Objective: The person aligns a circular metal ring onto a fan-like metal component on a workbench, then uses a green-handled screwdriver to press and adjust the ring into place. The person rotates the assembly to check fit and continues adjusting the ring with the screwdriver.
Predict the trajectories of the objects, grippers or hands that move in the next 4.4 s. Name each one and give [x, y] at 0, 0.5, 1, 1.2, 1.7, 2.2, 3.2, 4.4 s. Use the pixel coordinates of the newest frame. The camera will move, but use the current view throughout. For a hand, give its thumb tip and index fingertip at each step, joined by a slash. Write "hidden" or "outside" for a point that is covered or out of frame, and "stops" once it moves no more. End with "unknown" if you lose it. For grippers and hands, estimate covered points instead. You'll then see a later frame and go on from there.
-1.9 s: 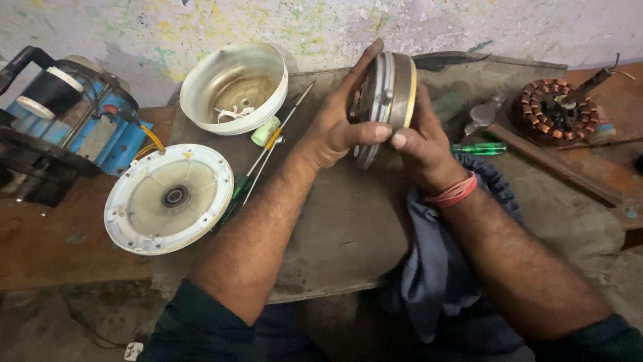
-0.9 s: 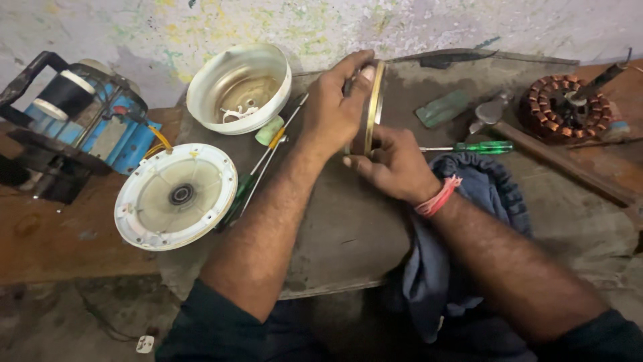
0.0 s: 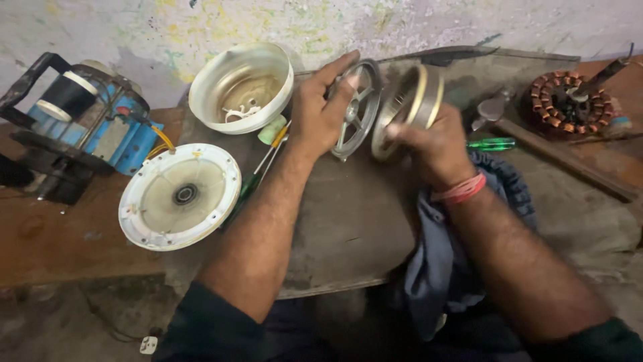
brass-edged metal rotor ring: [407, 111] [455, 48] [427, 89] stops
green-handled screwdriver: [478, 145] [478, 145] [471, 144] [468, 144] [444, 135] [450, 133] [446, 123] [436, 143]
left hand: [354, 80]/[355, 52] [345, 89]/[343, 66] [341, 96]/[339, 75] [340, 105]/[339, 79] [332, 102]/[341, 80] [339, 96]/[340, 76] [337, 102]/[335, 70] [339, 103]/[334, 69]
right hand: [392, 131]/[391, 123] [424, 94]/[432, 81] [403, 134]/[405, 117] [403, 150]/[400, 143] [384, 121]/[377, 113] [385, 123]/[376, 119] [386, 131]/[382, 123] [373, 143]/[371, 141]

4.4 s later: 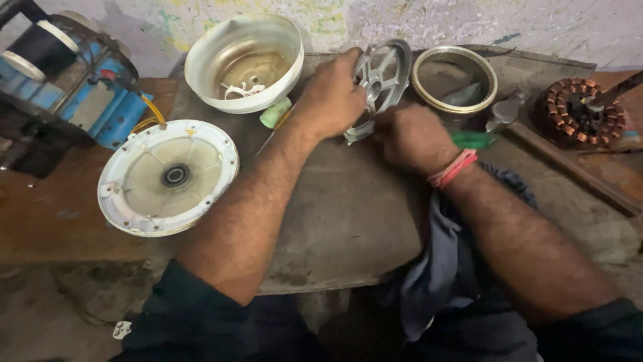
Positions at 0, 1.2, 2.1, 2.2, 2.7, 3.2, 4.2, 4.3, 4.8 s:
grey spoked metal fan cover: [380, 88] [376, 88] [378, 85] [378, 88] [384, 85] [382, 105] [382, 85] stops
green-handled screwdriver: [459, 139] [457, 136] [460, 135] [454, 149] [457, 146] [462, 138] [472, 150] [470, 150] [458, 152]
left hand: [356, 86]/[354, 48] [358, 86]/[353, 49] [356, 85]/[352, 48] [355, 87]/[351, 49] [365, 91]/[369, 32] [394, 56]/[378, 48] [375, 64]/[364, 60] [376, 68]/[366, 61] [374, 67]/[367, 55]
right hand: [386, 133]/[384, 131] [384, 132]/[389, 130] [386, 131]/[384, 127] [375, 144]/[372, 139] [378, 142]/[375, 136] [390, 131]/[394, 125] [389, 129]/[384, 123] [376, 145]/[372, 139] [376, 146]/[373, 138]

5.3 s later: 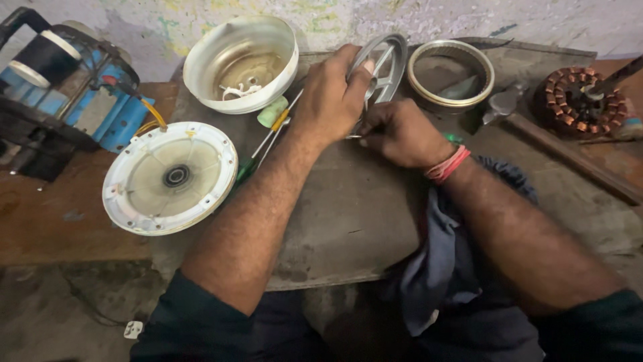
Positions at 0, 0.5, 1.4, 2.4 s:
green-handled screwdriver: [450, 139] [447, 129] hidden [468, 147]
left hand: [367, 64]/[361, 61] [372, 62]/[363, 48] [366, 63]/[364, 59] [364, 64]/[360, 58]

